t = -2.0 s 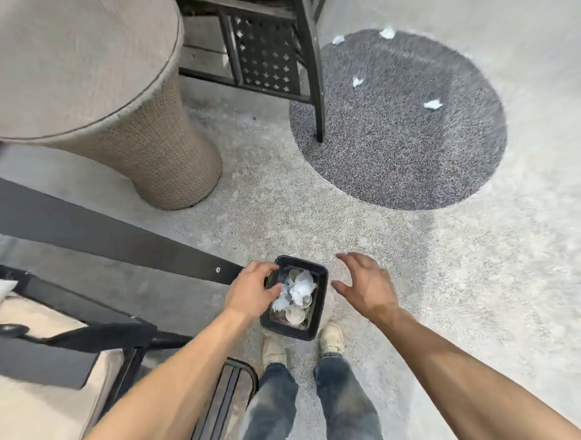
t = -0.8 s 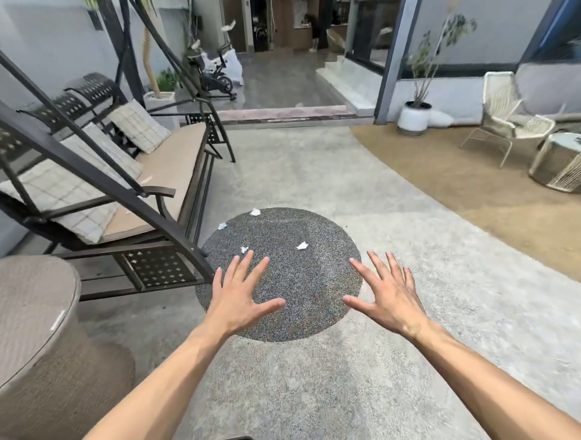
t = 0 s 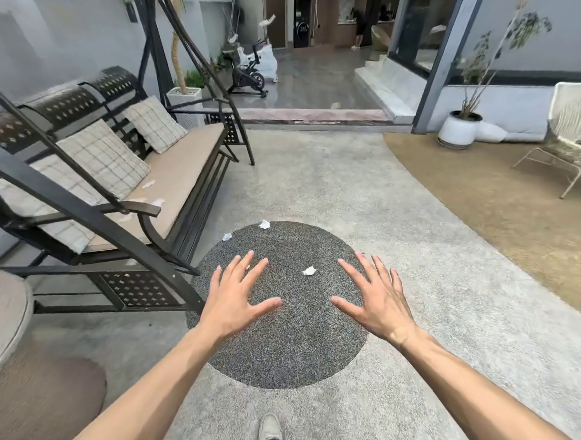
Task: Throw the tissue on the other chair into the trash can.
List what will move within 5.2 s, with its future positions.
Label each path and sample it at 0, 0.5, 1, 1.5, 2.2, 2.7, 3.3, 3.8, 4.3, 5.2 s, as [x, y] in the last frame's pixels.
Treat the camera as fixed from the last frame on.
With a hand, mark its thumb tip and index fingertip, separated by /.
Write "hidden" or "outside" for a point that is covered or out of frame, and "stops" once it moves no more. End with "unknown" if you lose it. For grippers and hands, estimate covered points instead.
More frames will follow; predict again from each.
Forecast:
small white tissue: hidden hidden [129, 216] [129, 216] [129, 216] [129, 216] [129, 216] [129, 216] [129, 216] [145, 202]
left hand: [279, 295]/[266, 253] [255, 210]/[246, 186] [261, 160]/[251, 144] [245, 134]/[232, 123] [183, 121]/[168, 117] [150, 118]/[130, 117] [127, 132]/[107, 137] [110, 157]/[94, 165] [129, 200]/[113, 203] [146, 204]/[142, 202]
right hand: [332, 293]/[341, 254] [298, 205]/[307, 183] [292, 154]/[296, 140] [271, 126]/[271, 117] [206, 111]/[204, 104] [169, 109]/[161, 103] [144, 125]/[133, 122] [134, 147]/[125, 144] [145, 177]/[137, 177] [145, 188]/[139, 192]

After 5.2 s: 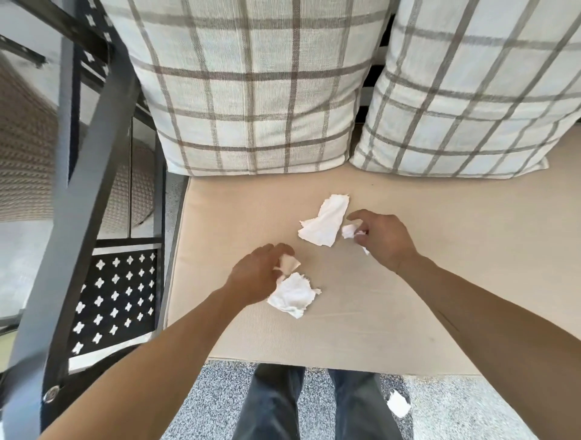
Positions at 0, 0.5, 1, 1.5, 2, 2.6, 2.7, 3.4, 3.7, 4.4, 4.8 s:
long white tissue: [324, 221] [323, 223] [321, 228] [333, 251] [339, 276] [326, 269] [313, 271] hidden hidden hidden hidden
small white tissue scrap: [351, 232] [338, 253] hidden hidden hidden hidden hidden hidden hidden hidden hidden
crumpled white tissue: [293, 295] [296, 298] [296, 298] [291, 302] [301, 302] [258, 282] [232, 283] hidden hidden hidden hidden
left hand: [277, 273]/[293, 254] [277, 301]/[296, 286] [281, 302]/[285, 297] [276, 295]/[280, 291] [279, 309]/[294, 299] [250, 277]/[258, 259] [234, 278]/[235, 256] unknown
right hand: [357, 236]/[347, 221] [333, 246]/[332, 213] [328, 242]/[329, 239] [343, 249]/[343, 246] [350, 269]/[349, 271] [337, 260]/[337, 262] [326, 260]/[328, 262] unknown

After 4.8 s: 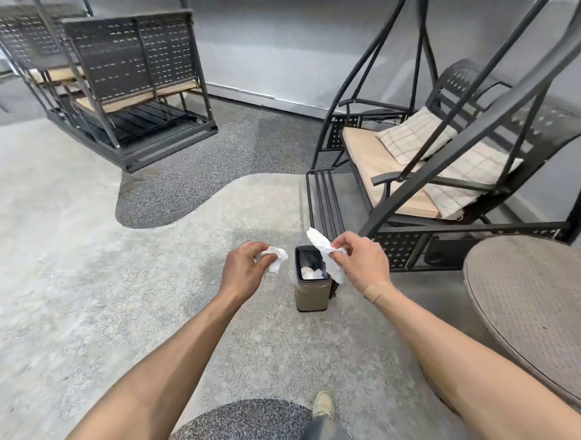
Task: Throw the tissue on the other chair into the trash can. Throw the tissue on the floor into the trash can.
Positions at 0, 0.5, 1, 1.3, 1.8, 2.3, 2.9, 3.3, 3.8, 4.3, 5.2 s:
long white tissue: [327, 254] [356, 188] [349, 169] [326, 157] [322, 169] [333, 215] [318, 259] [318, 259] [314, 231] hidden hidden
crumpled white tissue: [275, 258] [317, 191] [320, 172] [305, 161] [298, 169] [309, 215] [308, 257] [311, 257] [308, 230] hidden hidden
left hand: [275, 253]/[274, 249] [312, 197]/[310, 194] [316, 178]/[317, 176] [303, 169]/[304, 166] [297, 177]/[296, 173] [308, 219]/[306, 218] [305, 259]/[303, 259] [307, 260]/[305, 258] [306, 219]/[302, 216] [316, 146]/[310, 138] [370, 124]/[385, 110]
right hand: [330, 248]/[334, 244] [354, 197]/[356, 196] [350, 180]/[351, 179] [331, 170]/[331, 169] [328, 182]/[328, 180] [335, 220]/[336, 219] [319, 262]/[320, 261] [318, 262]/[320, 260] [316, 218]/[318, 214] [327, 143]/[330, 135] [387, 133]/[411, 124]

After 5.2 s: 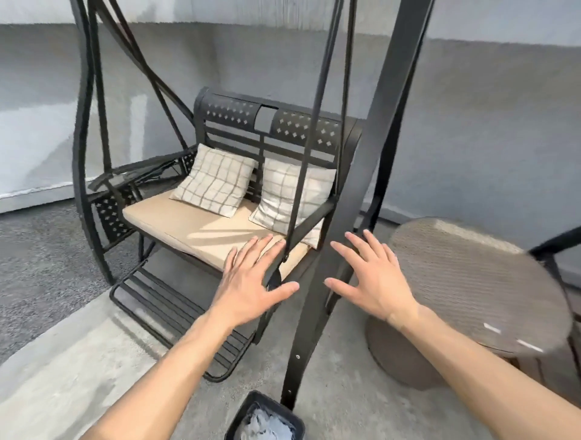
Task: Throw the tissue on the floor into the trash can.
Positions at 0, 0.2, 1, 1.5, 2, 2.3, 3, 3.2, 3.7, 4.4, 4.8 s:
left hand: [302, 284]/[291, 238] [404, 310]/[399, 255] unknown
right hand: [335, 280]/[342, 241] [442, 315]/[454, 274] unknown

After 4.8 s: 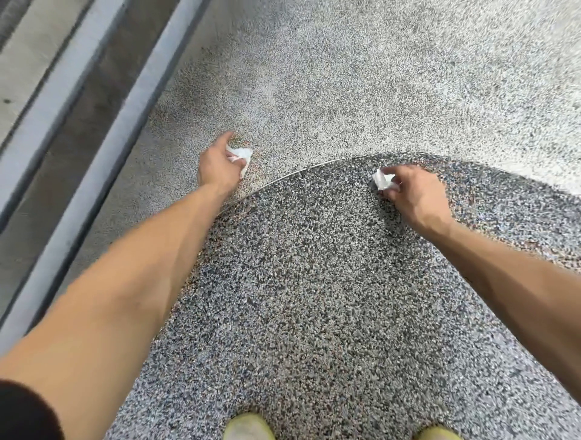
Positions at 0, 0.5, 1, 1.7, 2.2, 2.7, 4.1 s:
white tissue piece: [383, 180] [382, 191] [479, 239] outside [545, 426] hidden hidden
bluish white tissue: [241, 158] [244, 165] [351, 184] [473, 272] [441, 263] outside hidden
ragged white tissue: outside outside outside outside [527, 413] hidden hidden
left hand: [243, 165]/[232, 130] [244, 170]/[239, 162] [360, 188]/[352, 177] [485, 278]/[471, 258] [447, 265]/[439, 250] outside unknown
right hand: [391, 184]/[384, 166] [393, 197]/[388, 189] [493, 257]/[484, 248] outside [548, 412]/[539, 397] unknown

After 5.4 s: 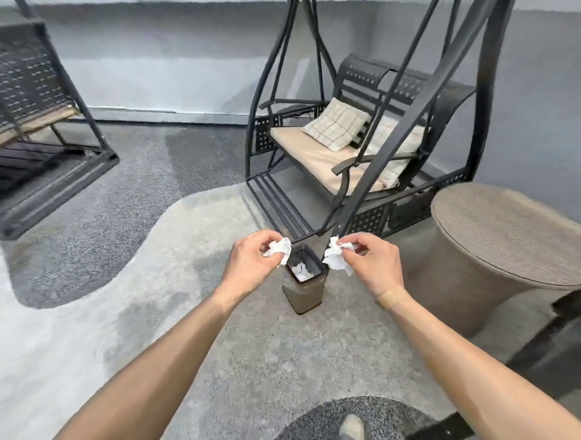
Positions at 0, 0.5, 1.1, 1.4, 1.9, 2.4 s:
white tissue piece: [339, 249] [324, 185] [312, 166] [301, 165] [308, 192] [312, 239]
bluish white tissue: [280, 249] [285, 188] [280, 167] [274, 166] [282, 193] [291, 240]
ragged white tissue: [338, 257] [326, 191] [312, 170] [301, 169] [309, 194] [311, 241]
left hand: [281, 252]/[285, 239] [287, 192]/[289, 180] [283, 169]/[283, 162] [276, 166]/[276, 162] [283, 192]/[282, 191] [293, 239]/[289, 238]
right hand: [342, 249]/[336, 243] [329, 185]/[325, 181] [315, 166]/[312, 163] [304, 166]/[301, 162] [312, 193]/[309, 189] [314, 240]/[312, 237]

